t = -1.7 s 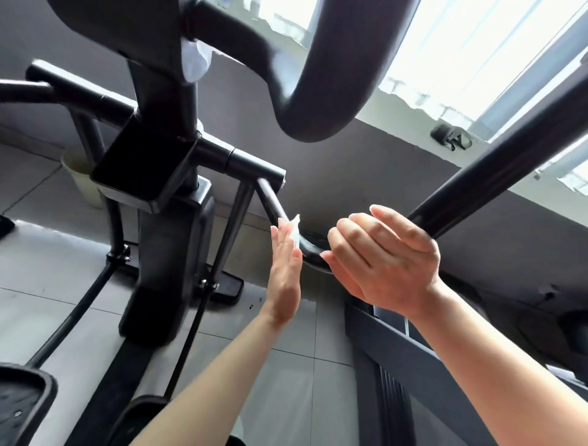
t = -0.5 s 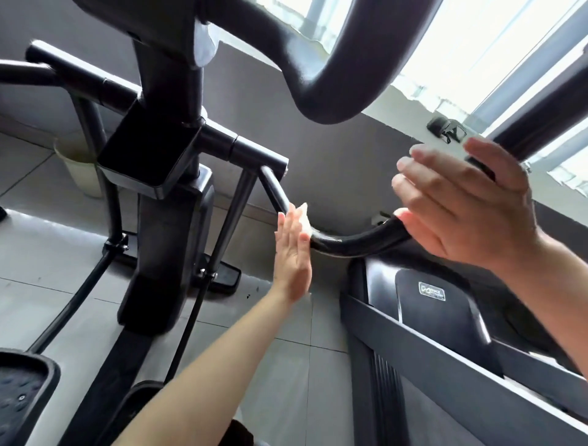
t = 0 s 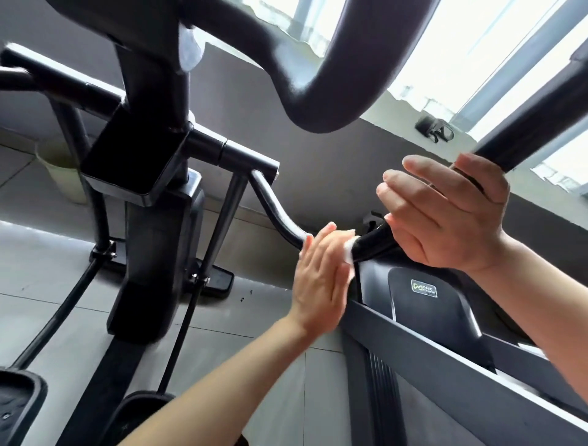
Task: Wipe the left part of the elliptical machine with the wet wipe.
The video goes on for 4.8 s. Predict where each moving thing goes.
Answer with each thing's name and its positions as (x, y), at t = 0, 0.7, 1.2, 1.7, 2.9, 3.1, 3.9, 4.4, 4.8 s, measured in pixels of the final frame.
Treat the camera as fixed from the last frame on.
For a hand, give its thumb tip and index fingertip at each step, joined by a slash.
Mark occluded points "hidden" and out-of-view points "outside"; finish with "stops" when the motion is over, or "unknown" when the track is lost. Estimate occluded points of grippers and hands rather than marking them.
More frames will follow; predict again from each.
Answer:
white wet wipe: (348, 249) (359, 242) (278, 195) (306, 231) (353, 238) (343, 318) (386, 272) (335, 194) (292, 167)
left hand: (339, 253)/(349, 231) (353, 242)/(369, 234) (273, 204)/(271, 185) (296, 235)/(311, 228) (338, 232)/(353, 259) (318, 303)/(346, 310) (379, 266)/(374, 263) (331, 201)/(330, 196) (321, 168)/(299, 164)
right hand: (392, 198)/(385, 179) (392, 197)/(385, 182) (395, 194)/(389, 181) (397, 192)/(389, 182) (455, 222)/(436, 203) (415, 289)/(410, 276) (396, 276)/(389, 268) (338, 207)/(329, 182) (297, 171)/(283, 159)

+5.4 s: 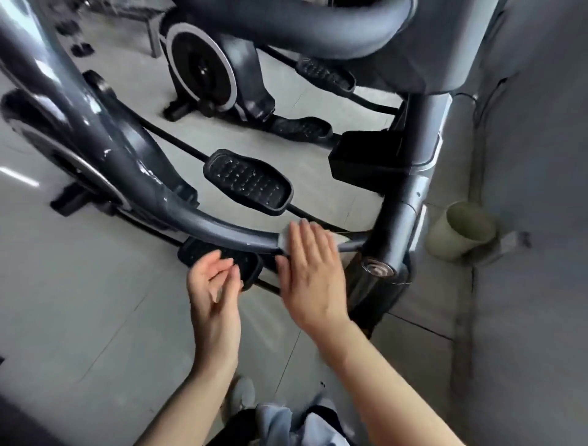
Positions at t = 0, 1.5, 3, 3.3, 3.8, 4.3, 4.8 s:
white wet wipe: (308, 239) (127, 178) (64, 135) outside (71, 158) (37, 113) (82, 171)
left hand: (229, 266)/(220, 251) (55, 214)/(117, 180) outside outside outside outside outside
right hand: (282, 251)/(297, 226) (147, 171)/(141, 138) (110, 135)/(68, 135) (2, 34)/outside (118, 159)/(90, 168) (76, 109)/(44, 108) (115, 169)/(117, 179)

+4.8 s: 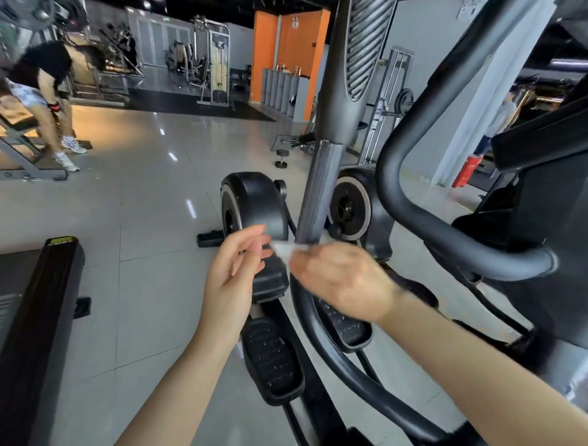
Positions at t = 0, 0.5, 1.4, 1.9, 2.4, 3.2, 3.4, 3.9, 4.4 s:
white wet wipe: (288, 251) (287, 255) (284, 237) (337, 344) (375, 392) (386, 417) (379, 423) (357, 432) (352, 416)
left hand: (259, 243)/(268, 228) (243, 264)/(250, 249) (250, 301)/(256, 289) (304, 353)/(300, 343) (368, 383)/(358, 356) (355, 363)/(361, 344) (342, 362)/(351, 346) (331, 379)/(338, 350) (329, 369)/(332, 339)
right hand: (303, 259)/(297, 264) (306, 260)/(299, 263) (302, 242)/(293, 244) (355, 347)/(344, 334) (390, 380)/(399, 373) (435, 416)/(436, 416) (432, 420)/(419, 401) (399, 419)/(404, 391) (394, 415)/(406, 419)

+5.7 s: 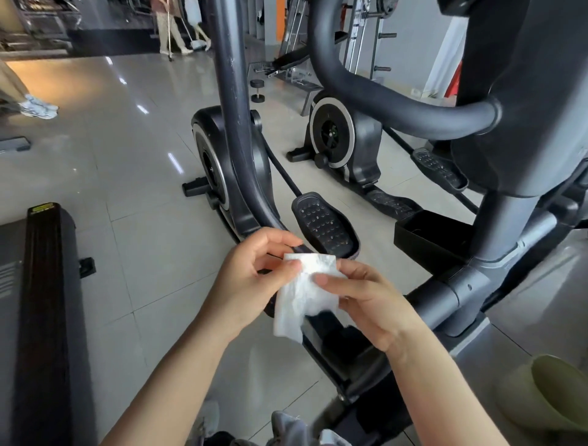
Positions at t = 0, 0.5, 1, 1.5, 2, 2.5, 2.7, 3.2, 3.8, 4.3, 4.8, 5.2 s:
white wet wipe: (307, 292) (282, 230) (243, 41) (218, 34) (231, 138) (266, 231) (294, 255) (345, 281) (280, 241) (338, 260) (265, 212) (240, 164)
left hand: (304, 262)/(303, 246) (208, 208)/(219, 204) (137, 90)/(168, 97) (139, 91)/(159, 92) (181, 124)/(199, 122) (217, 188)/(232, 187) (230, 211)/(243, 210) (231, 230)/(241, 230) (236, 196)/(246, 199) (254, 189)/(259, 191) (274, 162)/(278, 168) (256, 137)/(259, 145)
right hand: (314, 278)/(305, 273) (286, 250)/(287, 232) (228, 52)/(251, 23) (234, 17)/(244, 8) (240, 128)/(248, 122) (272, 223)/(276, 216) (298, 246)/(300, 243) (356, 284)/(349, 269) (288, 241)/(286, 227) (341, 268)/(334, 260) (272, 214)/(269, 195) (247, 167)/(247, 148)

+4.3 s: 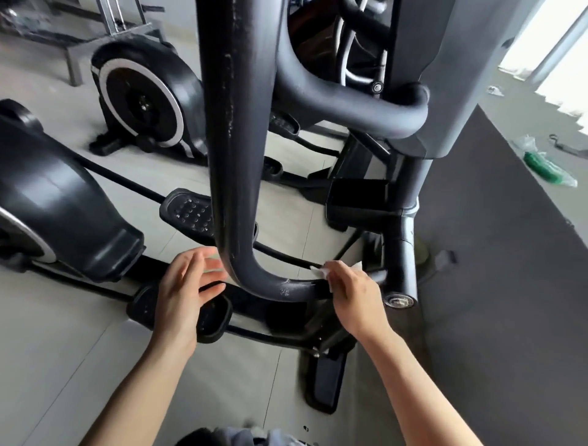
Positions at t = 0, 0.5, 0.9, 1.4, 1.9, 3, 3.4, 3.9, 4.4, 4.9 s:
white wet wipe: (329, 272) (268, 282) (232, 249) (131, 34) (216, 287) (273, 273) (274, 193) (307, 282) (390, 5) (245, 272)
left hand: (200, 250)/(215, 251) (213, 204)/(226, 211) (212, 193)/(230, 206) (184, 154)/(217, 168) (176, 175)/(205, 187) (194, 223)/(232, 215) (208, 236)/(236, 225) (202, 251)/(218, 224) (202, 259)/(239, 218) (182, 315)/(204, 278)
right hand: (336, 278)/(324, 274) (275, 278)/(259, 258) (249, 249)/(236, 224) (133, 76)/outside (203, 291)/(215, 277) (275, 290)/(269, 263) (293, 220)/(293, 169) (325, 291)/(310, 282) (406, 32)/outside (251, 298)/(242, 312)

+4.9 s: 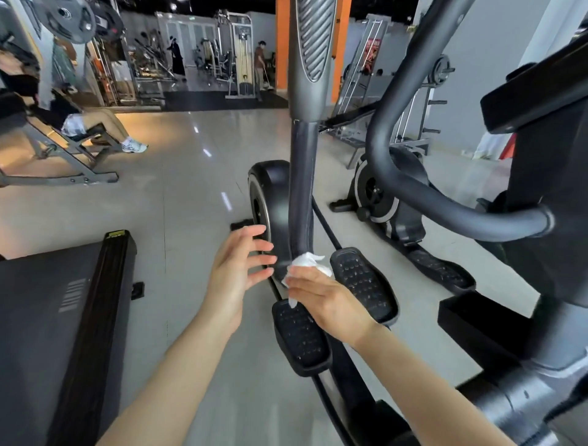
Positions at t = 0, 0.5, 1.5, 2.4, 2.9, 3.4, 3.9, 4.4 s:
white wet wipe: (307, 272) (339, 142) (348, 285) (305, 260) (360, 336) (343, 317) (351, 338) (410, 401)
left hand: (248, 229)/(266, 227) (274, 230)/(290, 221) (266, 222)/(290, 223) (266, 206)/(295, 206) (288, 269)/(291, 244) (283, 278)/(294, 260) (289, 300)/(300, 290) (371, 398)/(380, 388)
right hand: (300, 291)/(289, 290) (346, 146)/(332, 135) (360, 280)/(346, 275) (312, 270)/(307, 263) (366, 355)/(363, 333) (337, 328)/(335, 309) (362, 355)/(346, 336) (440, 413)/(413, 388)

